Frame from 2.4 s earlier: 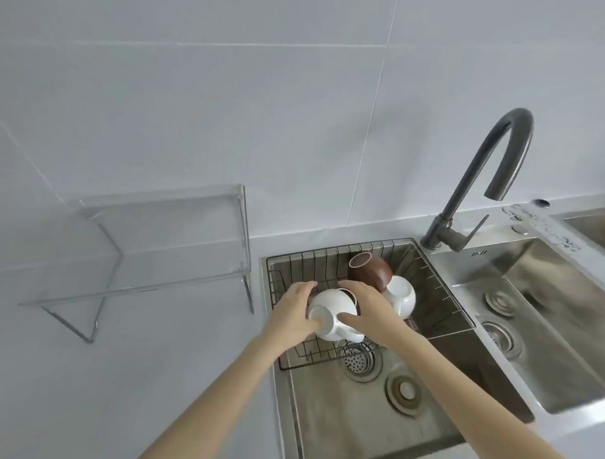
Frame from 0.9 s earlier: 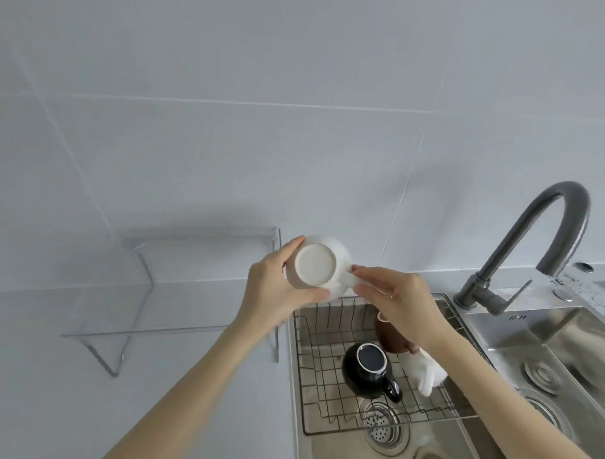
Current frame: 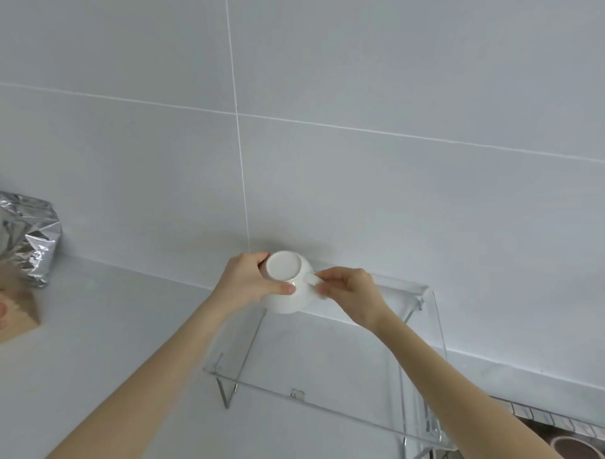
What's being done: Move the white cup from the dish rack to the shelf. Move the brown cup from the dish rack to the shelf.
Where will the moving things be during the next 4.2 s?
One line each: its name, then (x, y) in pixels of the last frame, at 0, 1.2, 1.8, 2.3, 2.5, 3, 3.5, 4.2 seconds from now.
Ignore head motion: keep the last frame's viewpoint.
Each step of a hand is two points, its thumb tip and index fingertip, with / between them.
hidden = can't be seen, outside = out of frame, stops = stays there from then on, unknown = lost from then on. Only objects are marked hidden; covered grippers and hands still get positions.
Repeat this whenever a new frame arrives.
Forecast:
white cup: (288, 282) (280, 273) stops
brown cup: (573, 448) (573, 448) outside outside (579, 414) (363, 321) (264, 335) (248, 339)
left hand: (297, 292)/(289, 266) outside/(525, 381) outside/(556, 458) outside outside/(579, 401) (384, 358)/(370, 326) (273, 357)/(257, 325) (310, 342)/(287, 291)
right hand: (319, 287)/(309, 283) outside/(599, 408) outside outside outside (402, 373)/(395, 360) (283, 369)/(276, 362) (337, 358)/(341, 324)

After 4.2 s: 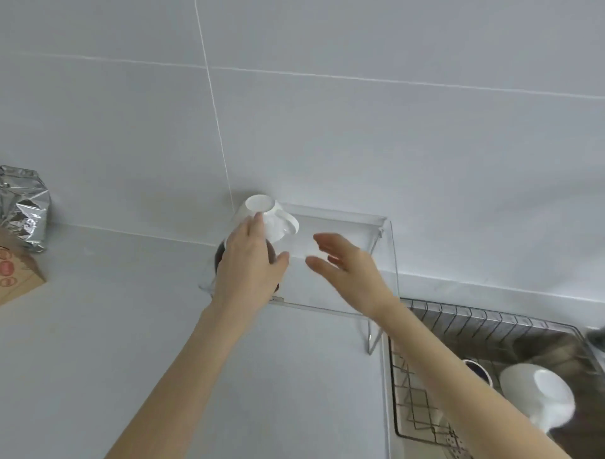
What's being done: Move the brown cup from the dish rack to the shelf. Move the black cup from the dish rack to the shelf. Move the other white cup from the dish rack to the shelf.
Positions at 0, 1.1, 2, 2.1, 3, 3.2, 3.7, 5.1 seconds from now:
black cup: (476, 375) (472, 392) (389, 265) (372, 268) (346, 281) stops
white cup: (537, 396) (537, 396) (537, 396) (537, 396) (537, 396) (537, 396) (569, 402) (447, 217)
left hand: (284, 251)/(264, 216) (476, 417)/(470, 367) (397, 291)/(394, 247) (379, 293)/(374, 250) (363, 301)/(339, 269) (424, 275)/(386, 217) (557, 393)/(542, 345) (452, 243)/(418, 223)
right hand: (306, 260)/(310, 240) (495, 426)/(488, 401) (422, 288)/(410, 266) (404, 288)/(391, 265) (377, 297)/(374, 276) (460, 273)/(452, 255) (592, 397)/(591, 385) (474, 197)/(466, 219)

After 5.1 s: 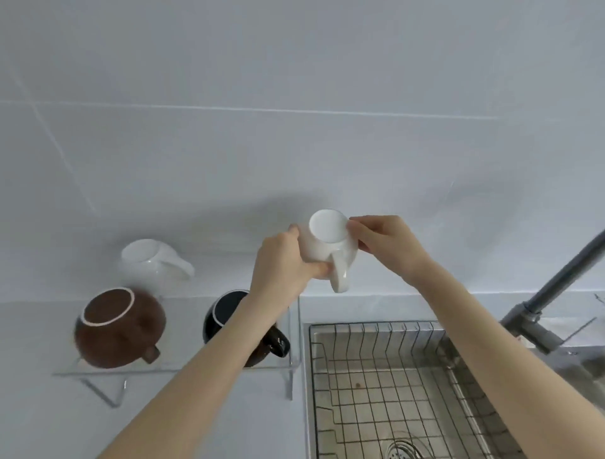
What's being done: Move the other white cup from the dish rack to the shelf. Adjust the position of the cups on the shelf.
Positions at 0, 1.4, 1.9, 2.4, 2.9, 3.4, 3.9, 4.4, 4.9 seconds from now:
black cup: (238, 326) (238, 326) (238, 326) (238, 326) (238, 326) (238, 326) (237, 329) (239, 330) (218, 334)
white cup: (328, 244) (247, 266) stops
left hand: (335, 271)/(304, 253) (251, 276)/(232, 278) (237, 247)/(249, 246) (243, 254)/(239, 255) (249, 269)/(238, 247) (247, 265)/(236, 246) (236, 337)/(235, 287) (235, 344)/(227, 290) (213, 327)/(201, 261)
right hand: (347, 222)/(351, 242) (262, 244)/(263, 244) (266, 289)/(269, 281) (275, 276)/(276, 275) (291, 260)/(285, 253) (287, 259)/(284, 248) (284, 349)/(273, 333) (295, 322)/(288, 309) (262, 291)/(258, 275)

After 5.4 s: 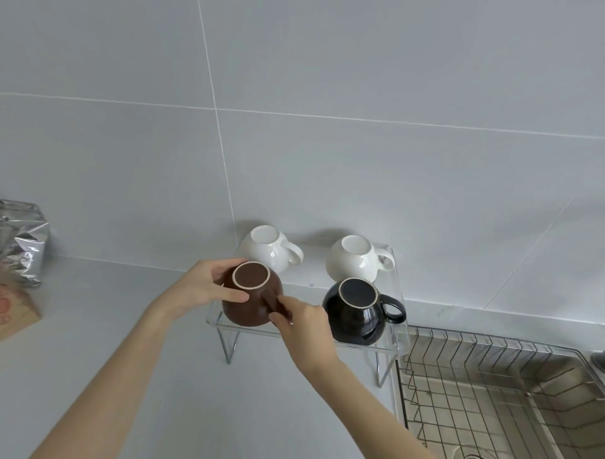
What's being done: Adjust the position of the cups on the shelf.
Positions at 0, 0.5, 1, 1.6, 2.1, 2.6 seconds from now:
left hand: (244, 306)/(257, 269) (264, 301)/(256, 283) (262, 301)/(257, 280) (250, 240)/(240, 224) (261, 248)/(261, 235) (266, 247)/(263, 239)
right hand: (275, 310)/(281, 315) (293, 302)/(295, 308) (290, 300)/(291, 303) (301, 250)/(308, 248) (304, 250)/(302, 252) (304, 256)/(302, 249)

